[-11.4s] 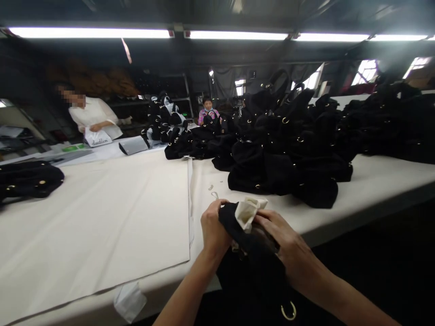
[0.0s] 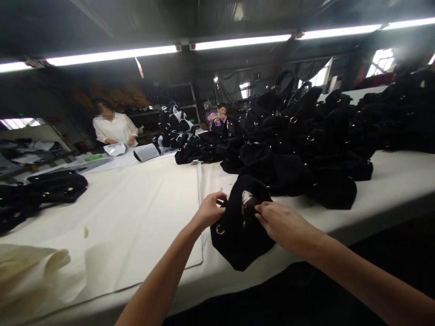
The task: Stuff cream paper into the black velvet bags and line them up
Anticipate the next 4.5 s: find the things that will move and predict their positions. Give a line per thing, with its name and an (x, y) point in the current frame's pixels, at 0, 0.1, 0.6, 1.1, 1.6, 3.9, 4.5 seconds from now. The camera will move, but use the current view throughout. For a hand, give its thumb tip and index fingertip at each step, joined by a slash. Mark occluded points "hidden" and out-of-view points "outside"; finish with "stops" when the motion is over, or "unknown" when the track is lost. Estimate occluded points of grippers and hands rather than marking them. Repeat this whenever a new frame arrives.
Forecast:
black velvet bag: (241, 228) (241, 228) (241, 227) (241, 229) (243, 228) (238, 212) (238, 212)
crumpled cream paper: (247, 203) (243, 200) (246, 202) (248, 204) (249, 207) (232, 200) (232, 200)
left hand: (230, 209)/(232, 202) (230, 211)/(234, 203) (224, 201)/(226, 201) (234, 198)/(234, 198) (230, 201)/(230, 198) (174, 224)/(180, 228) (158, 229)/(165, 230)
right hand: (259, 208)/(251, 209) (254, 204)/(242, 203) unknown

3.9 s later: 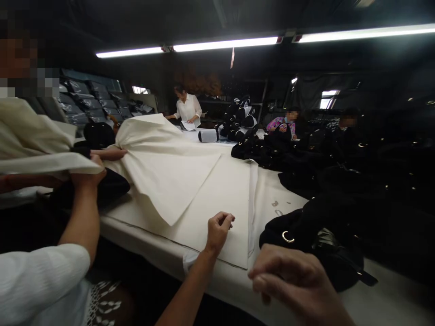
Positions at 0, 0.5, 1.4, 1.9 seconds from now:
large cream paper sheet: (214, 208) (214, 208) (189, 188) hidden
left hand: (233, 215)/(234, 221) (218, 211)/(220, 215) (219, 223)/(222, 227) (174, 214)/(175, 214)
right hand: (256, 285)/(257, 295) (228, 207)/(240, 198) (230, 197)/(225, 199) unknown

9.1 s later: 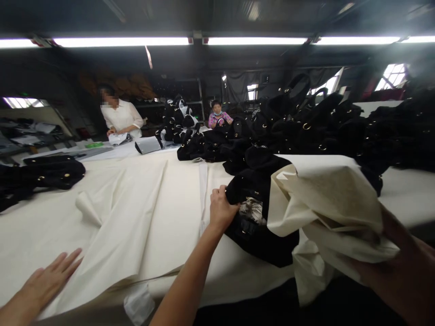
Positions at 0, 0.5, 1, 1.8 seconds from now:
black velvet bag: (262, 217) (256, 252) (260, 237) (251, 251)
large cream paper sheet: hidden (289, 217) (324, 215) (301, 224)
left hand: (236, 203)/(229, 190) (242, 209)/(240, 208) (236, 206)/(233, 205) (255, 209)/(256, 199)

